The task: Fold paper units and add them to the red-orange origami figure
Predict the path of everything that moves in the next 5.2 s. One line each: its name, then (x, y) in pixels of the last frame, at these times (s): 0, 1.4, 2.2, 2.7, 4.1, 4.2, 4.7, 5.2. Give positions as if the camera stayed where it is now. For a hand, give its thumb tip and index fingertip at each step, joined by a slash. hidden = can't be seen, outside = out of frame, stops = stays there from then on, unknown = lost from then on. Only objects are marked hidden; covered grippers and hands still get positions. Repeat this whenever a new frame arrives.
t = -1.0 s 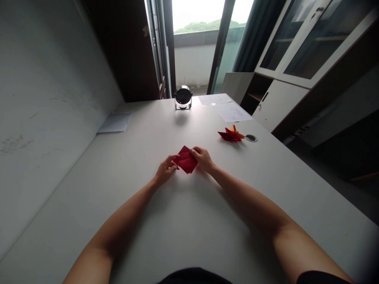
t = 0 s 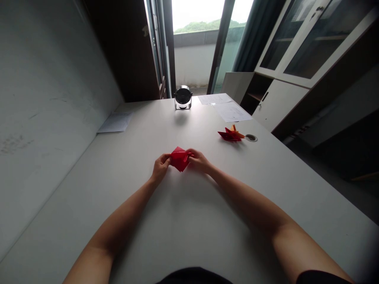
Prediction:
red folded paper: (180, 159) (181, 175) (177, 167) (178, 166) (184, 169) (184, 167) (179, 157) (182, 157)
left hand: (171, 158)/(173, 156) (178, 163)/(179, 166) (170, 157)/(172, 161) (170, 157)/(171, 160) (179, 164)/(180, 166) (178, 162)/(179, 165) (168, 154)/(170, 161) (173, 156)/(173, 159)
right hand: (186, 158)/(185, 156) (180, 167)/(185, 169) (183, 160)/(187, 163) (180, 165)/(179, 165) (186, 153)/(190, 160) (187, 152)/(190, 159) (191, 150)/(184, 155) (182, 157)/(182, 159)

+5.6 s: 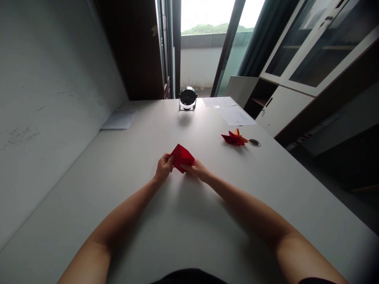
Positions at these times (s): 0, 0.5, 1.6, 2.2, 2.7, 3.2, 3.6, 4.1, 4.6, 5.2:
red folded paper: (182, 158) (177, 152) (177, 155) (180, 157) (181, 160) (180, 164) (180, 168) (178, 171) (179, 169) (179, 164)
left hand: (174, 156)/(174, 159) (169, 154)/(170, 157) (176, 159)/(175, 157) (176, 159)/(177, 158) (178, 160)/(178, 156) (179, 161)/(179, 163) (179, 161)/(180, 164) (180, 162)/(178, 168) (179, 160)/(177, 167) (177, 159)/(177, 162)
right hand: (182, 166)/(182, 166) (183, 164)/(181, 162) (189, 156)/(188, 155) (187, 157)/(187, 159) (185, 159)/(188, 160) (182, 162)/(184, 165) (181, 164)/(183, 168) (182, 164)/(185, 169) (185, 159)/(190, 166) (181, 166)/(183, 169)

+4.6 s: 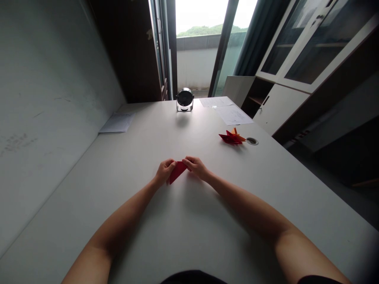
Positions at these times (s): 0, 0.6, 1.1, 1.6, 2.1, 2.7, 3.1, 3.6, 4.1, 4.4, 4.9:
red folded paper: (177, 170) (177, 165) (178, 166) (181, 169) (180, 159) (177, 155) (179, 158) (175, 155) (178, 159) (181, 161) (185, 166)
left hand: (177, 162)/(176, 168) (175, 160)/(176, 163) (177, 161)/(176, 164) (179, 163)/(179, 168) (176, 160)/(178, 164) (174, 159)/(176, 162) (175, 160)/(177, 163) (171, 157)/(173, 162) (174, 158)/(176, 162) (176, 161)/(178, 164) (178, 162)/(181, 164)
right hand: (183, 159)/(189, 167) (179, 167)/(181, 170) (184, 158)/(187, 168) (190, 153)/(191, 167) (183, 160)/(183, 167) (183, 161)/(182, 168) (183, 162)/(180, 166) (181, 164)/(191, 169) (182, 163)/(186, 171) (183, 162)/(181, 165) (186, 168)/(186, 168)

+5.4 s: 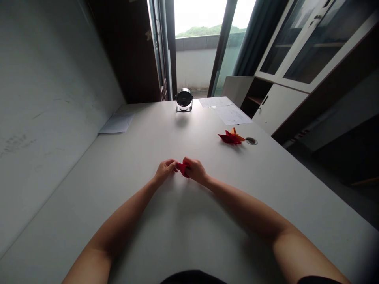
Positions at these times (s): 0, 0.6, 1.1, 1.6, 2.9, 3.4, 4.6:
red folded paper: (183, 169) (183, 170) (182, 172) (183, 172) (181, 171) (177, 170) (175, 168)
left hand: (177, 162)/(179, 166) (178, 164)/(180, 165) (177, 163)/(177, 165) (177, 163)/(178, 165) (178, 163)/(177, 165) (175, 161)/(175, 162) (171, 157)/(170, 162)
right hand: (184, 167)/(186, 168) (184, 167)/(184, 166) (184, 169)/(180, 165) (185, 169)/(182, 167) (181, 164)/(182, 166) (182, 163)/(183, 166) (183, 166)/(181, 163)

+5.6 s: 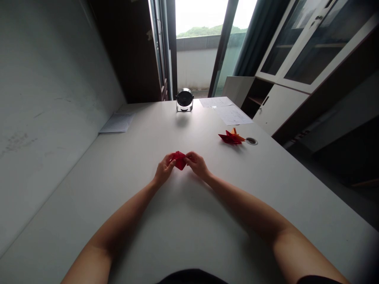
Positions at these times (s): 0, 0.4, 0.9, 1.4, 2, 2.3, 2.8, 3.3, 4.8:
red folded paper: (179, 160) (178, 160) (180, 163) (180, 165) (181, 170) (181, 171) (178, 167) (180, 170) (181, 159)
left hand: (177, 161)/(176, 154) (174, 159)/(175, 154) (175, 161)/(177, 157) (176, 162)/(178, 158) (177, 163)/(179, 164) (178, 164)/(179, 166) (174, 160)/(174, 162) (177, 163)/(178, 166) (177, 162)/(177, 162)

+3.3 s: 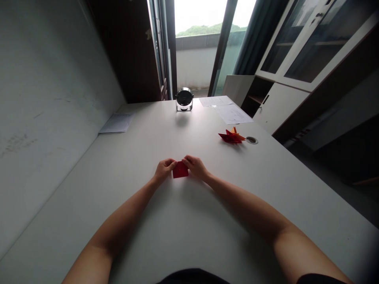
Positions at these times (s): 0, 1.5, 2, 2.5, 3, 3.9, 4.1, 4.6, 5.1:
red folded paper: (180, 170) (181, 158) (182, 160) (179, 156) (179, 155) (179, 157) stops
left hand: (177, 162)/(178, 165) (177, 162)/(177, 161) (178, 162)/(179, 163) (176, 160)/(176, 163) (175, 159)/(175, 162) (178, 162)/(179, 163) (179, 162)/(180, 162) stops

